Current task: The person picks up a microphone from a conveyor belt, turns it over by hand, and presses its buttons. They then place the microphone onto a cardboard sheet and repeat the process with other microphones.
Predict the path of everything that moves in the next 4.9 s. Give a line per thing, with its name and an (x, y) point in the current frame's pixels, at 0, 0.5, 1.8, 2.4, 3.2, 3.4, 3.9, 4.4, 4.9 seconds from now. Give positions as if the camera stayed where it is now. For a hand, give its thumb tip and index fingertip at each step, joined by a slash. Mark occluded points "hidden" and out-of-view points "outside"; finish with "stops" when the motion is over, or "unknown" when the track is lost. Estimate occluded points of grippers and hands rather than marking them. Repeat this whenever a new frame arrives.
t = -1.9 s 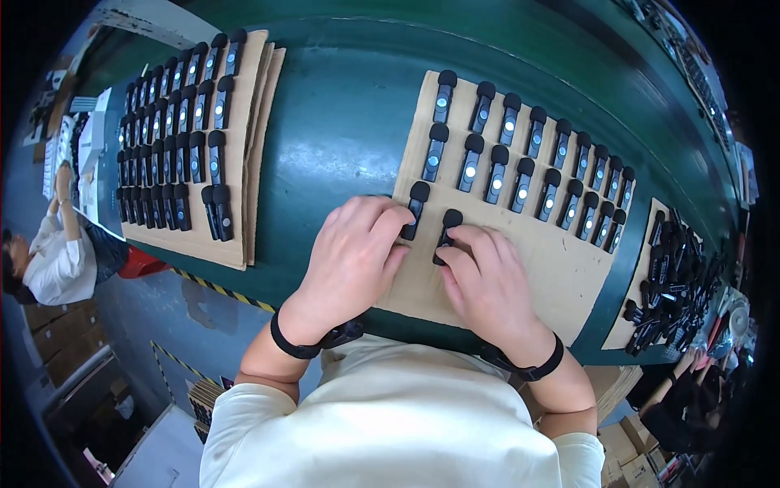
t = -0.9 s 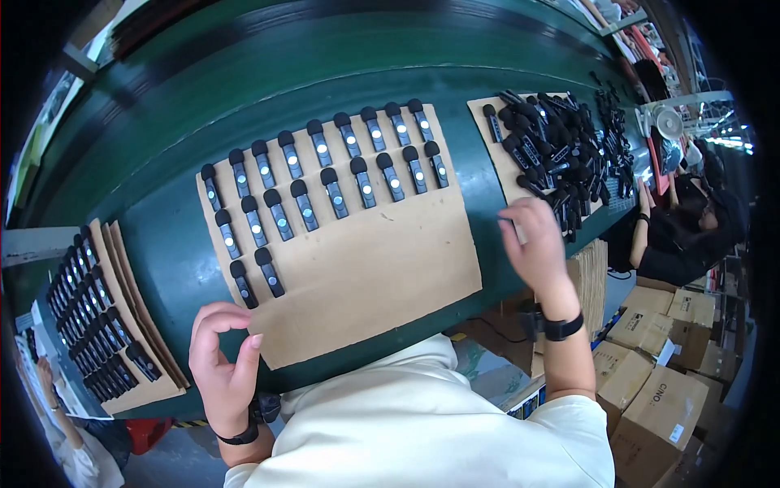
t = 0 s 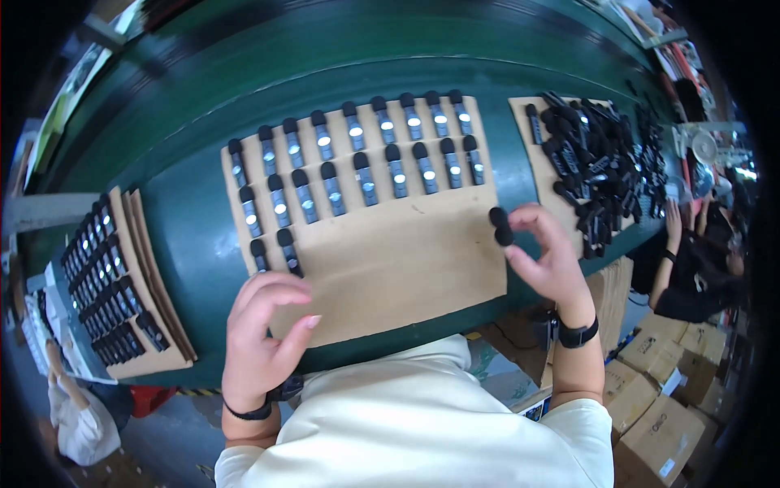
black clip-on microphone: (500, 220) (314, 281) (319, 302) (326, 275) (329, 245) stops
black clip-on microphone: (505, 237) (364, 293) (393, 301) (369, 296) (354, 285) (343, 294) (336, 298) stops
left hand: (313, 314)/(300, 296) (316, 304)/(303, 273) (333, 313)/(319, 286) (313, 309)/(303, 294) (325, 321)/(315, 308) (336, 317)/(322, 292) (323, 317)/(311, 293) (332, 316)/(322, 287) (331, 314)/(320, 287)
right hand: (507, 253)/(512, 223) (380, 308)/(359, 271) (351, 310)/(349, 283) (349, 290)/(325, 265) (358, 280)/(333, 255) (353, 294)/(317, 263) (355, 311)/(340, 285) (357, 308)/(336, 278) (356, 305)/(335, 279)

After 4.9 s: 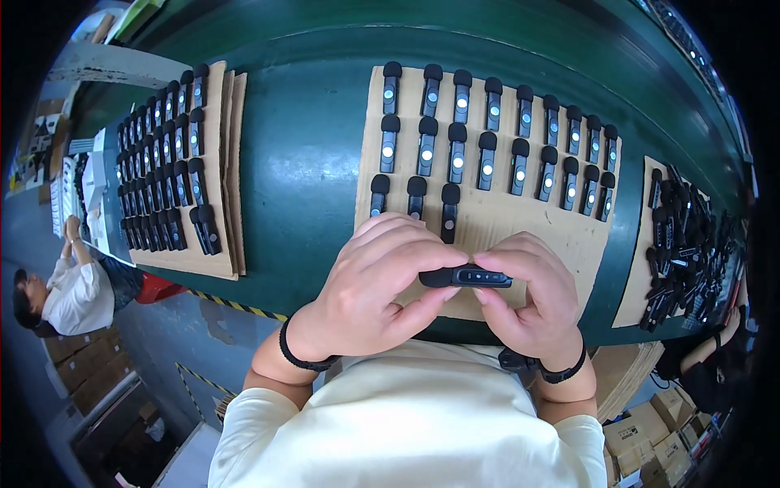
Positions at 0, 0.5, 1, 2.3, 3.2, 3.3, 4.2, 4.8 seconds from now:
black clip-on microphone: (466, 277) (471, 274) (486, 238) (480, 219) stops
black clip-on microphone: hidden hidden hidden (657, 193) (489, 274) (486, 274) (473, 281) (485, 280)
left hand: (446, 288)/(457, 258) (452, 283)/(458, 251) (437, 291)/(441, 265) (429, 302)/(431, 277) (454, 286)/(464, 249) (454, 289)/(463, 251) (464, 297)/(473, 265) (469, 289)/(477, 262)
right hand: (474, 288)/(480, 256) (472, 289)/(480, 260) (483, 256)/(491, 236) (651, 209)/(660, 204) (507, 290)/(507, 265) (506, 290)/(507, 265) (492, 297)/(509, 274) (491, 294)/(499, 273)

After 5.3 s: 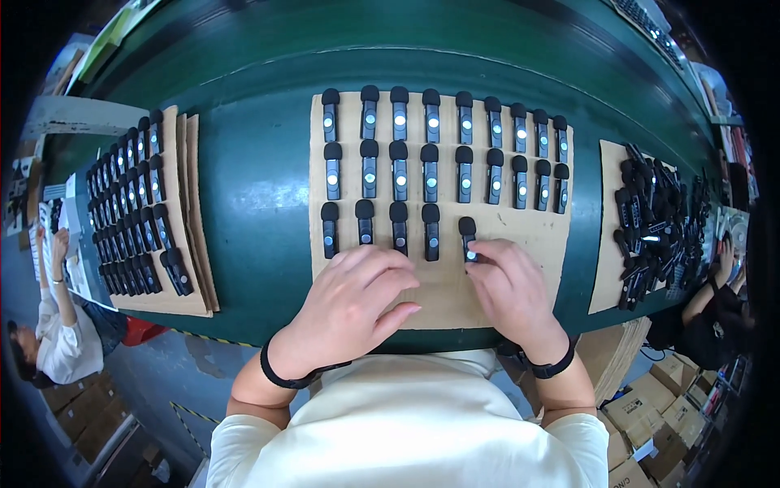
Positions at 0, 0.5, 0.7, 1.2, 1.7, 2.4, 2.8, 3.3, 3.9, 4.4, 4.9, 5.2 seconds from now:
black clip-on microphone: hidden hidden hidden (636, 225) (643, 224) (452, 303) (443, 295) (433, 297) (425, 298) (442, 293) (514, 258) (507, 247)
right hand: (480, 273)/(479, 265) (476, 267)/(475, 254) (525, 248)/(529, 232) (631, 222)/(639, 214) (636, 221)/(645, 216) (459, 317)/(467, 288) (454, 308)/(452, 280) (444, 304)/(449, 276) (442, 301)/(446, 280) (444, 302)/(450, 275) (508, 271)/(516, 249) (509, 269)/(516, 259)

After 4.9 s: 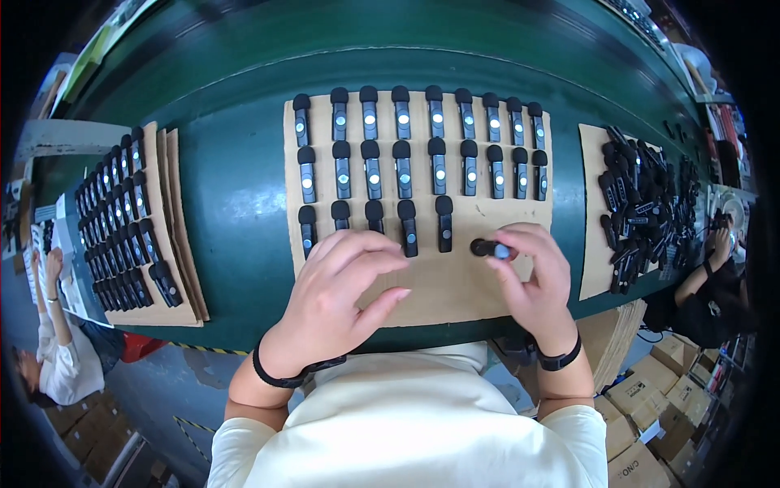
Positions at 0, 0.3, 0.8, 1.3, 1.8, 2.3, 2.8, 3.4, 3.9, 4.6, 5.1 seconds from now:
black clip-on microphone: (491, 249) (485, 239) (472, 224) stops
black clip-on microphone: hidden hidden hidden hidden (606, 230) (504, 258) (429, 281) (437, 275) (431, 293) (425, 296) (487, 260)
left hand: (398, 293)/(401, 267) (397, 298)/(399, 272) (393, 298)/(394, 274) (384, 297)/(390, 272) (389, 299)/(396, 275) (417, 300)/(419, 266) (414, 294)/(415, 265) (428, 292)/(428, 256) (423, 303)/(426, 273) (427, 304)/(431, 275) (414, 300)/(417, 270)
right hand: (489, 262)/(495, 240) (492, 261)/(498, 250) (475, 257)/(476, 244) (573, 232)/(582, 220) (604, 237)/(611, 234) (510, 265)/(515, 250) (435, 292)/(440, 265) (441, 285)/(442, 256) (441, 300)/(445, 269) (444, 310)/(448, 278) (488, 274)/(496, 255)

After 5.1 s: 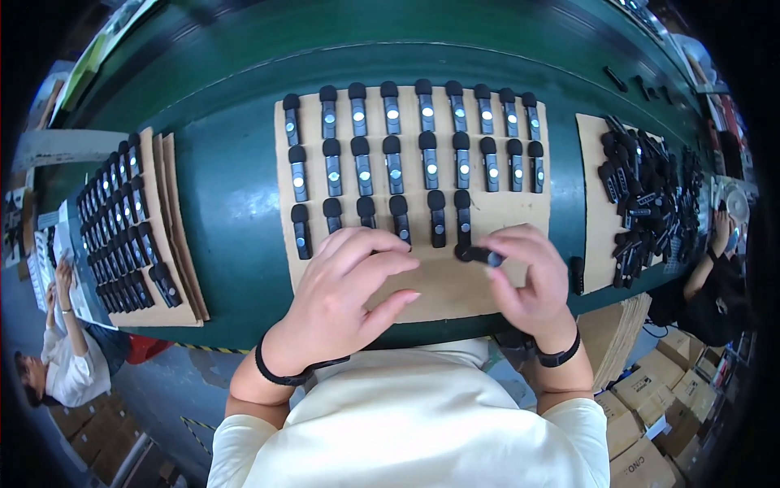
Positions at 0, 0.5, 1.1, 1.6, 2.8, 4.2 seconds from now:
black clip-on microphone: (479, 255) (497, 228) (494, 215) stops
black clip-on microphone: (576, 274) (576, 274) (576, 274) (474, 281) (402, 284) (514, 219)
left hand: (408, 296)/(410, 266) (400, 325)/(406, 301) (394, 316)/(397, 294) (420, 302)/(422, 265) (400, 295)/(397, 263) (351, 273)/(349, 259)
right hand: (483, 269)/(490, 250) (499, 259)/(503, 254) (575, 273)/(589, 262) (480, 282)/(487, 258) (421, 291)/(424, 267) (521, 251)/(523, 243)

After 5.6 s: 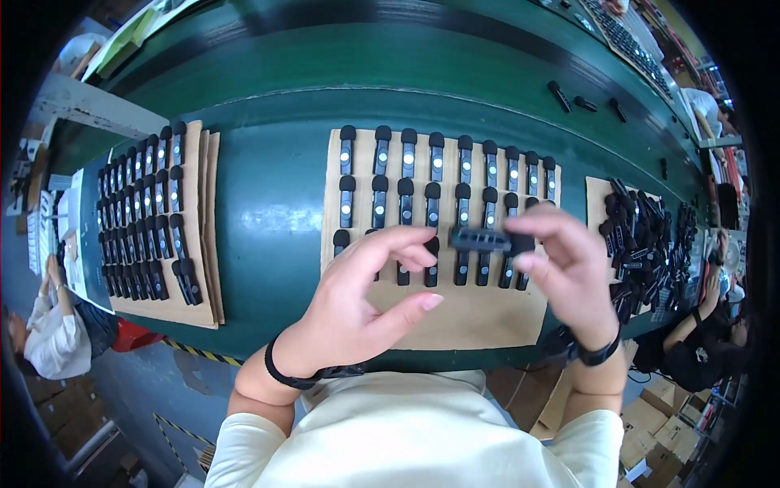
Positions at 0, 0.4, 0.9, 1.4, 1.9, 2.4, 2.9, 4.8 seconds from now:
black clip-on microphone: (491, 242) (474, 303) (467, 307) (511, 292) (544, 280) (542, 268) stops
black clip-on microphone: (559, 96) (559, 96) (559, 96) (559, 96) (559, 96) (559, 96) (559, 96) (423, 334)
black clip-on microphone: (586, 104) (586, 104) (586, 104) (586, 104) (586, 104) (586, 104) (586, 104) (478, 333)
left hand: (430, 298)/(431, 268) (451, 315)/(455, 280) (450, 315)/(459, 285) (444, 313)/(452, 285) (376, 286)/(377, 267) (359, 261)/(362, 242) (388, 66)/(379, 62) (416, 334)/(420, 314)
right hand: (513, 255)/(508, 219) (484, 312)/(494, 280) (470, 314)/(484, 286) (514, 312)/(535, 279) (546, 279)/(551, 263) (553, 258)/(559, 242) (551, 111)/(550, 92) (435, 339)/(445, 306)

